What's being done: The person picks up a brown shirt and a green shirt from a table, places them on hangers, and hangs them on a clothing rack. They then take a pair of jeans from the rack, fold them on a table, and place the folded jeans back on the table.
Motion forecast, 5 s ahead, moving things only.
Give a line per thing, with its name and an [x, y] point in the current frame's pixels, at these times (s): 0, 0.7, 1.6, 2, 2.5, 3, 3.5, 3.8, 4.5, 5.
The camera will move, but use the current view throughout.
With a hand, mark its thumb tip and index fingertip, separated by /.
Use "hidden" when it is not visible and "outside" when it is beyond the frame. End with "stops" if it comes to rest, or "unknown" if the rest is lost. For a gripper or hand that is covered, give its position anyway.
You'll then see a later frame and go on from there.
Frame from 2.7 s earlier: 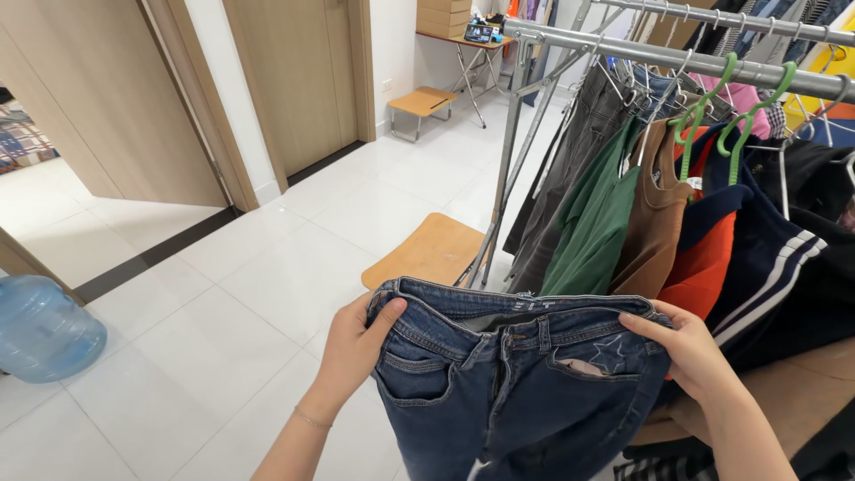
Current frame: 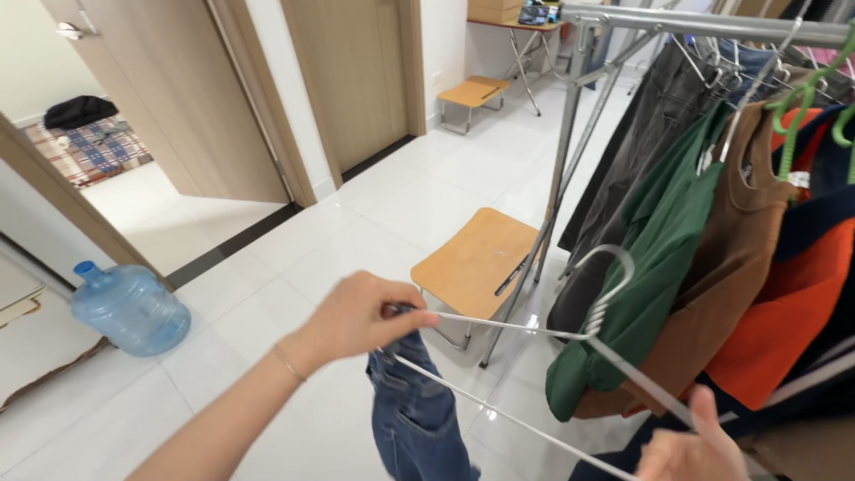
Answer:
blue denim jeans: [417, 414] [371, 416] [376, 420] [428, 405] [443, 409] [486, 421] [461, 418] [456, 424] [438, 419] [450, 400]
silver wire hanger: [581, 374] [526, 369] [414, 342] [422, 325] [434, 333] [488, 380] [476, 352] [465, 360] [460, 338] [467, 322]
left hand: [441, 322]/[418, 330] [314, 349]/[307, 363] [237, 336]/[240, 348] [259, 322]/[264, 331] [281, 349]/[279, 358] [384, 419]/[354, 436] [340, 388]/[326, 406] [322, 388]/[310, 406] [331, 309]/[321, 322] [344, 282]/[337, 294]

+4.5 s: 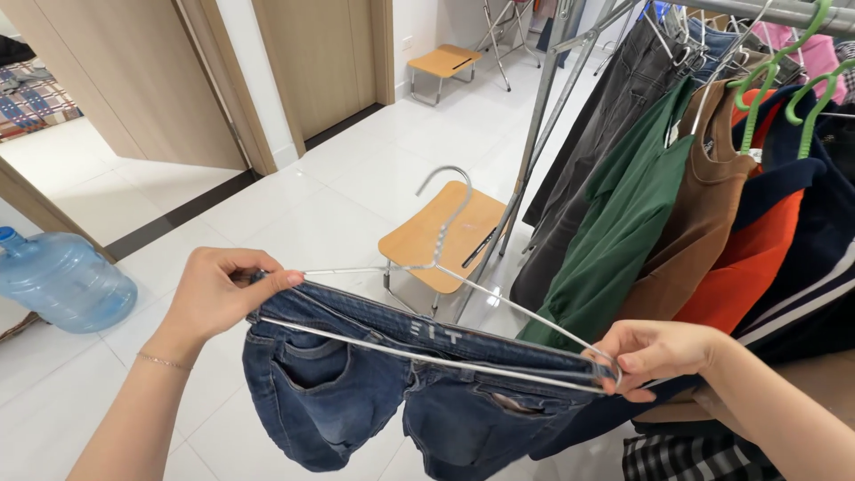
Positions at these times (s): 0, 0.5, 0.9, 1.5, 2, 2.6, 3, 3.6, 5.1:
blue denim jeans: [412, 385] [423, 366] [427, 361] [423, 363] [447, 356] [434, 347] [388, 391] [347, 418] [435, 383]
silver wire hanger: [434, 305] [442, 289] [440, 282] [431, 274] [473, 284] [489, 276] [529, 278] [446, 262] [462, 328]
left hand: [298, 276]/[288, 289] [312, 247]/[305, 259] [316, 245]/[309, 258] [311, 253]/[304, 267] [367, 305]/[351, 331] [372, 316]/[362, 340] [382, 305]/[368, 328] [257, 307]/[248, 330] [332, 366]/[320, 392]
right hand: [621, 364]/[605, 391] [629, 355]/[621, 383] [614, 339]/[616, 353] [604, 314]/[592, 328] [593, 271]/[588, 269] [621, 233]/[607, 249] [544, 361]/[508, 316] [487, 397]/[500, 400] [604, 302]/[595, 289]

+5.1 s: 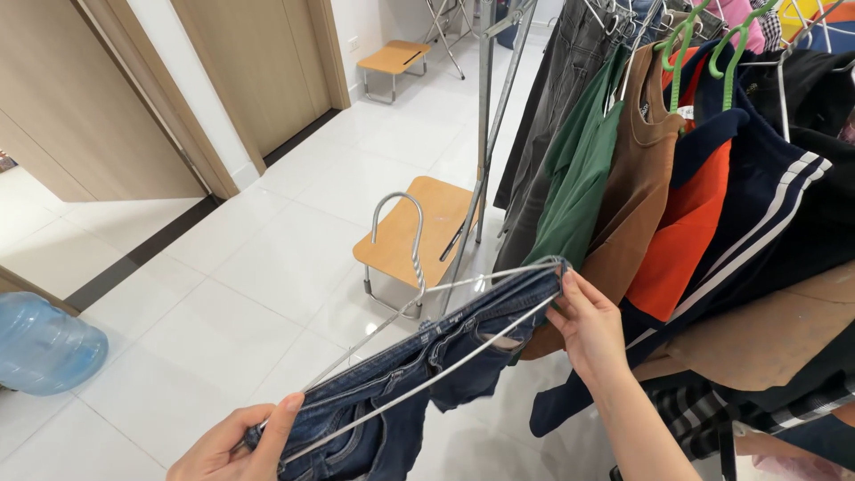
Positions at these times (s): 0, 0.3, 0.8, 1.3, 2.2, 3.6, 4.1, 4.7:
blue denim jeans: [407, 387] [428, 361] [411, 342] [467, 281] [536, 205] stops
silver wire hanger: [427, 327] [430, 303] [440, 275] [513, 192] [602, 69] hidden hidden hidden
left hand: [294, 391]/[286, 420] [304, 369]/[299, 389] [304, 293]/[293, 307] [438, 192]/[402, 176] [527, 263]/[527, 254] outside outside outside
right hand: [564, 277]/[555, 266] [570, 254]/[575, 234] [527, 281]/[527, 264] [529, 224]/[526, 246] [594, 109]/[596, 98] unknown

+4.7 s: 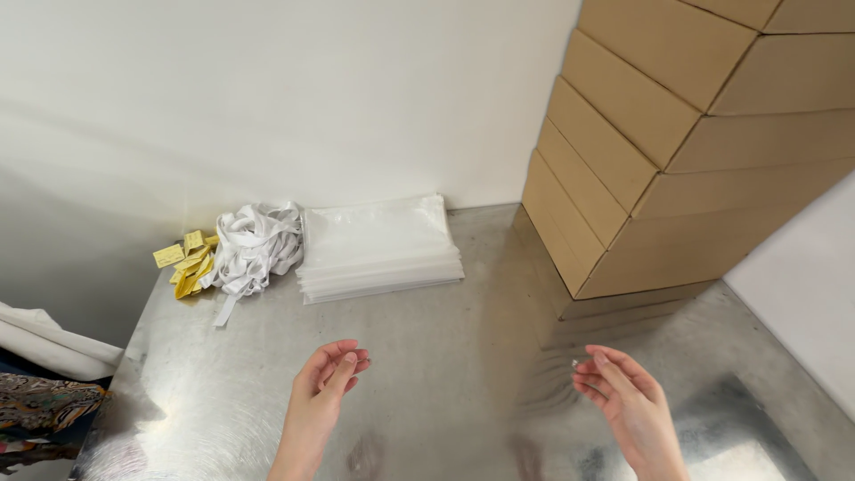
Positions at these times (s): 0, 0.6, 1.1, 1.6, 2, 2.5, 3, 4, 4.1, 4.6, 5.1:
left hand: [352, 358]/[361, 349] [321, 372]/[329, 361] outside outside unknown
right hand: [605, 361]/[589, 353] [591, 363]/[575, 355] [469, 349]/[456, 350] outside outside unknown

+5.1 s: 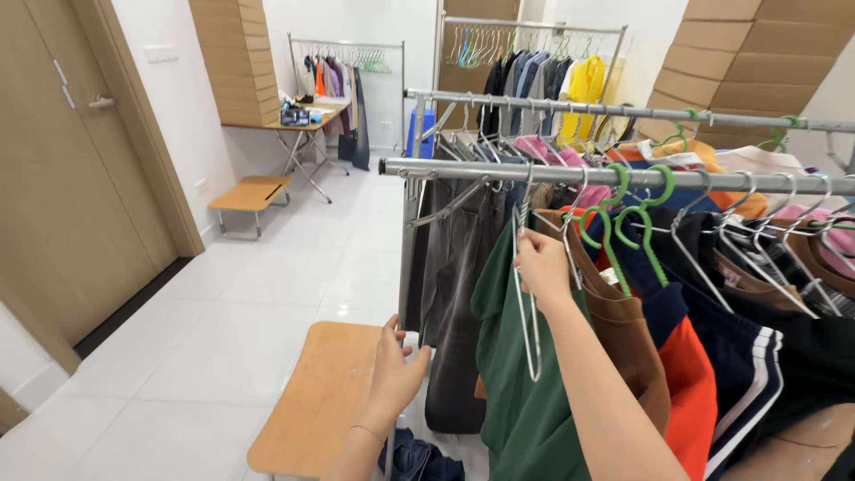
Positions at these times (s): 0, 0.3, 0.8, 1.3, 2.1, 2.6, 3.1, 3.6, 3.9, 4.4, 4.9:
blue denim jeans: [422, 461] [422, 461] [422, 461] [422, 461] outside outside [322, 475] outside outside outside outside
silver wire hanger: [526, 278] [508, 273] stops
left hand: [426, 348]/[397, 320] [411, 388]/[390, 363] outside outside outside outside [283, 480]/[267, 471] outside outside outside outside
right hand: [523, 234]/[516, 231] [543, 290]/[532, 285] [462, 465]/[459, 466] outside outside outside outside/[366, 479] outside outside outside/[59, 478] [150, 386]/[148, 368]

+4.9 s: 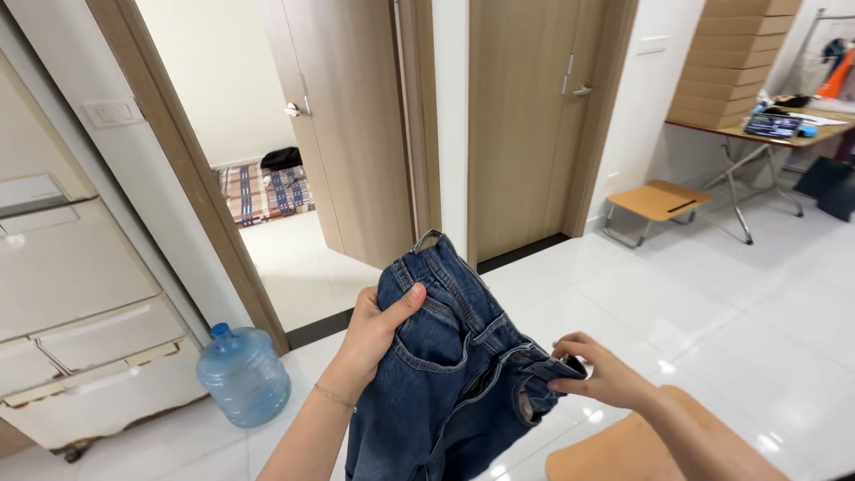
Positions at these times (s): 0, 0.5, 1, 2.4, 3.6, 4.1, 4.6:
blue denim jeans: [441, 374] [501, 329] [550, 289] outside hidden hidden hidden
left hand: [422, 291]/[429, 305] [441, 265]/[439, 272] [444, 201]/[434, 205] outside unknown
right hand: [550, 387]/[553, 367] [579, 295]/[574, 296] [640, 213]/[664, 200] unknown

